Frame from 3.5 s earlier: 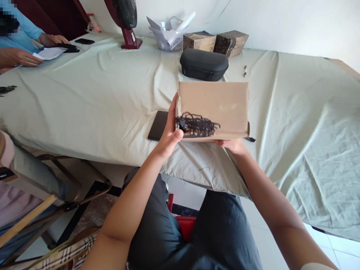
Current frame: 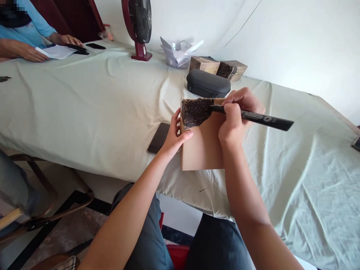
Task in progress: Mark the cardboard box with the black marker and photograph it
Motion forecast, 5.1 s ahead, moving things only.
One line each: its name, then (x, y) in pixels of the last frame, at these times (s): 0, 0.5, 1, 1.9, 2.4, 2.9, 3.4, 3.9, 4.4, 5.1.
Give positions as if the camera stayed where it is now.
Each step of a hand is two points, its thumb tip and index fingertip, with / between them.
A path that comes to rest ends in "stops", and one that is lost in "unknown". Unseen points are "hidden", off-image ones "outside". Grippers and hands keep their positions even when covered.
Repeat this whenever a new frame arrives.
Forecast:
cardboard box with black scribbled corner: (202, 135) (204, 136) (204, 136) (201, 133) (202, 134) (203, 135) (202, 135) (208, 136) (211, 130) (226, 131)
black marker: (251, 117) (251, 116) (260, 119) (243, 149) (235, 150) (250, 145) (238, 156) (247, 157) stops
black marker cap: hidden hidden hidden (226, 144) (226, 143) (254, 141) (226, 151) hidden hidden (232, 153)
black smartphone: (159, 138) (159, 138) (159, 138) (159, 138) (159, 138) (159, 138) (159, 138) (161, 136) (163, 134) (225, 117)
right hand: (224, 100)/(219, 112) (219, 100)/(210, 103) (239, 96)/(229, 112) (241, 153)/(239, 151) (231, 151)/(228, 147) (254, 141)/(248, 149) (221, 146)/(221, 147) (215, 160)/(214, 135) (215, 156)/(227, 128) (216, 155)/(230, 127)

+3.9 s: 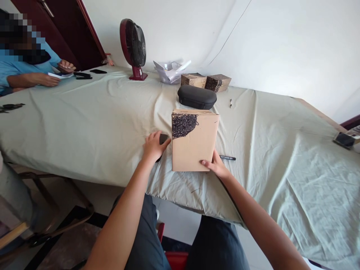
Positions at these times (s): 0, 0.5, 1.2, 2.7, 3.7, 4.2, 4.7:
cardboard box with black scribbled corner: (194, 141) (197, 136) (209, 135) (200, 134) (203, 133) stops
black smartphone: (155, 145) (157, 143) (197, 124) (159, 144) (162, 149) (155, 151) (161, 151)
right hand: (200, 161)/(201, 140) (201, 158)/(211, 133) (201, 157)/(213, 132) (204, 155)/(214, 131) (207, 151)/(215, 131) (212, 149)/(214, 132) (221, 150)/(211, 135)

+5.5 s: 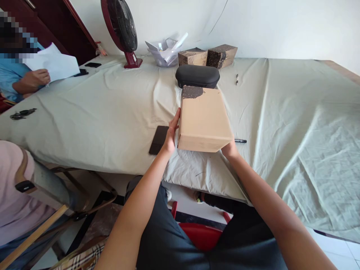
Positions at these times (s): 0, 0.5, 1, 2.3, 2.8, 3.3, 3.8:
cardboard box with black scribbled corner: (204, 120) (204, 119) (202, 119) (197, 122) (195, 114) (198, 115) (198, 116)
right hand: (223, 132)/(211, 129) (221, 129)/(215, 125) (220, 129)/(214, 122) unknown

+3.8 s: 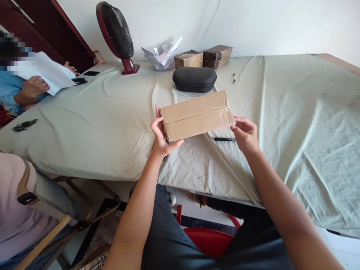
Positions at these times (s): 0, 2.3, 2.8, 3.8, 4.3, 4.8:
cardboard box with black scribbled corner: (197, 117) (219, 113) (216, 108) (207, 101) (213, 113) (206, 115)
left hand: (184, 146)/(164, 118) (186, 135)/(181, 117) (181, 132)/(179, 116) (203, 156)/(175, 115) (186, 142)/(188, 121) (186, 141)/(191, 140)

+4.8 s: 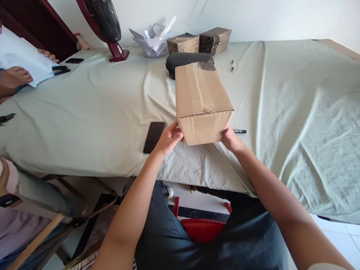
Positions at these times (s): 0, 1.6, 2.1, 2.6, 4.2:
cardboard box with black scribbled corner: (202, 104) (203, 118) (194, 124) (188, 120) (193, 106)
black marker: (238, 131) (238, 131) (238, 131) (238, 131) (243, 120)
left hand: (180, 134)/(186, 133) (189, 154)/(167, 110) (184, 152)/(172, 126) (180, 151)/(164, 121) (188, 134)/(162, 101)

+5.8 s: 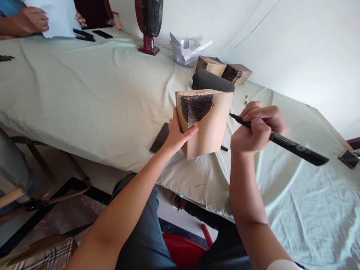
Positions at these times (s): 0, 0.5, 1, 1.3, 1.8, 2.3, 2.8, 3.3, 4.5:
cardboard box with black scribbled corner: (204, 122) (203, 122) (219, 126) (218, 127) (218, 127) (209, 124) (202, 122) (203, 125) (204, 127)
black marker: (278, 140) (258, 129) (320, 126) (293, 111) (305, 118) (316, 124) (250, 155) (240, 158) (239, 157)
left hand: (195, 129)/(175, 106) (198, 131)/(175, 104) (205, 150)/(191, 110) stops
right hand: (251, 118)/(246, 128) (238, 114)/(232, 118) (277, 104)/(265, 123) (261, 97)/(254, 117) unknown

